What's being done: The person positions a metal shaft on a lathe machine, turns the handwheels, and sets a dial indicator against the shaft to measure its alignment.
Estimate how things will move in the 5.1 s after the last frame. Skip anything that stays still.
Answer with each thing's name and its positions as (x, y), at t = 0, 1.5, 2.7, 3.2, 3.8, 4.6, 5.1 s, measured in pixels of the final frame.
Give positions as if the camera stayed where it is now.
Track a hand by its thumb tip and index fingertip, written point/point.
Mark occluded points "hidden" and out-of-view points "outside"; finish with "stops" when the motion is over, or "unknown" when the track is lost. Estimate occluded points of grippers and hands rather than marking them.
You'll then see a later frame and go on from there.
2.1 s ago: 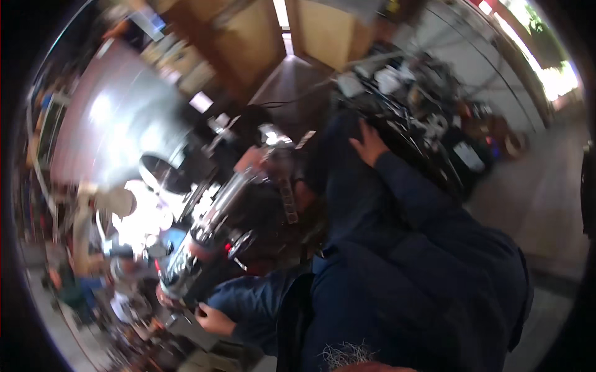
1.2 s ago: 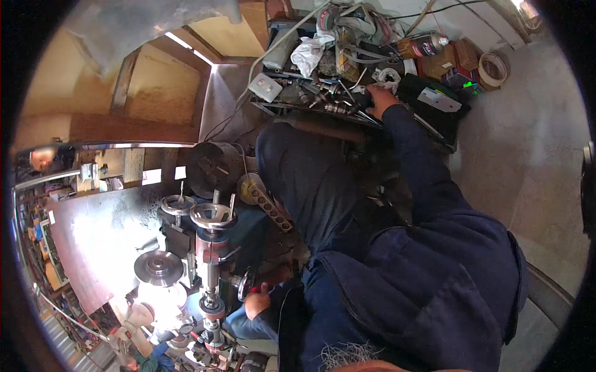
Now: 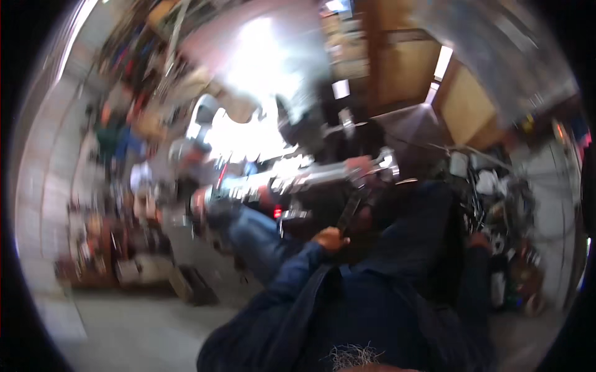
thin bent metal rod: hidden (307, 223) (253, 215) (262, 181) (259, 190) stops
chrome spindle handwheel: (387, 165) (411, 154) (404, 156) (399, 159) (392, 163) stops
left hand: (349, 240)/(341, 239) (311, 227)/(307, 225) (258, 205)/(251, 208) (274, 180)/(267, 185) (271, 185)/(266, 188) stops
right hand: (469, 238)/(473, 239) (400, 143)/(404, 135) (396, 139)/(400, 135) (393, 140)/(396, 136) (388, 144)/(389, 144) stops

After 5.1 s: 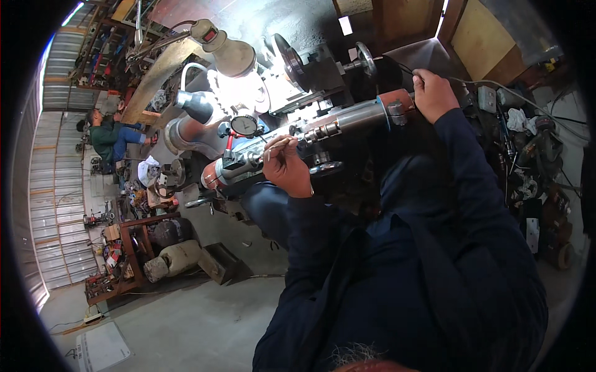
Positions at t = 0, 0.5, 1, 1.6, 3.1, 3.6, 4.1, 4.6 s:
thin bent metal rod: (277, 143) (282, 149) (280, 145) (280, 143) (277, 134) (302, 114) (298, 115) (297, 119)
chrome spindle handwheel: (419, 95) (410, 95) (406, 93) (427, 100) (435, 95) (438, 94) (436, 95) (438, 90)
left hand: (292, 139)/(286, 143) (289, 141)/(287, 143) (290, 140)/(291, 140) (296, 141)/(287, 145) (294, 129)/(288, 136) (302, 127)/(299, 124) (303, 122)/(295, 120) (302, 122)/(295, 121)
right hand: (415, 76)/(416, 74) (413, 77)/(414, 73) (409, 80)/(412, 75) (397, 56)/(413, 39) (440, 106)/(447, 86) (442, 106)/(448, 88) (438, 43)/(443, 30) (417, 58)/(417, 51)

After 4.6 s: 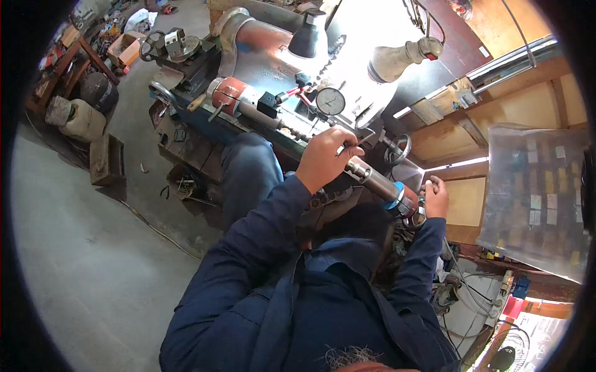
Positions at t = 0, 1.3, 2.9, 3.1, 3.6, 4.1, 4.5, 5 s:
thin bent metal rod: (359, 142) (304, 126) (305, 133) (310, 132) stops
left hand: (360, 148)/(355, 141) (318, 124)/(310, 122) (318, 130)/(315, 125) (315, 129)/(319, 125) (322, 132)/(316, 128) (322, 129)/(319, 125) (320, 132)/(322, 129) (322, 135)/(324, 130)
right hand: (428, 182)/(430, 178) (423, 201)/(431, 194) (419, 204)/(430, 196) (419, 202)/(431, 195) (423, 191)/(425, 192) stops

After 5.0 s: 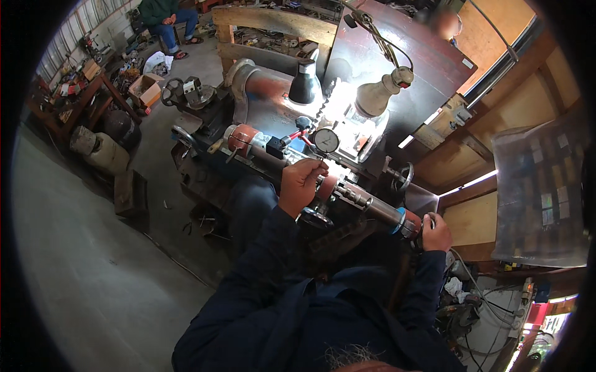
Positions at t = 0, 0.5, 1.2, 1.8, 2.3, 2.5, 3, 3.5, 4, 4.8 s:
thin bent metal rod: (313, 170) (312, 172) (313, 170) (293, 157) (306, 169) (304, 172) (305, 173) (297, 170) stops
left hand: (324, 171)/(325, 167) (322, 170)/(321, 167) (321, 169)/(318, 167) (306, 162)/(297, 161) (319, 166)/(310, 162) (318, 169)/(313, 166) (313, 169)/(313, 169) (308, 169)/(306, 168) stops

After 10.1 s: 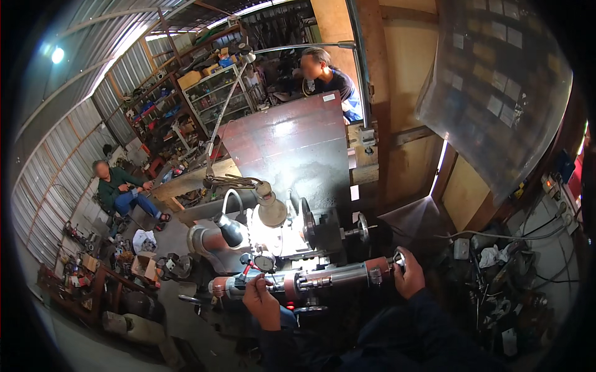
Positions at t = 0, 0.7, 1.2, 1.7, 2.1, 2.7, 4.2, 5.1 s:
thin bent metal rod: (258, 286) (228, 290) (259, 321) (266, 315) (259, 315) (245, 284) hidden hidden
chrome spindle handwheel: (399, 263) (406, 261) (412, 258) (414, 258) (415, 258) (407, 259) (415, 253) (409, 258)
left hand: (260, 279)/(263, 277) (227, 288)/(229, 282) (238, 317)/(241, 313) (245, 311)/(249, 308) (247, 309)/(252, 308) (233, 278)/(238, 279) (268, 265)/(267, 269) (270, 271)/(271, 268)
right hand: (397, 266)/(400, 248) (415, 266)/(414, 261) (427, 272)/(424, 268) (420, 243)/(418, 244) (413, 255)/(411, 254) (413, 247)/(413, 250) (417, 253)/(418, 248) (409, 263)/(411, 263)

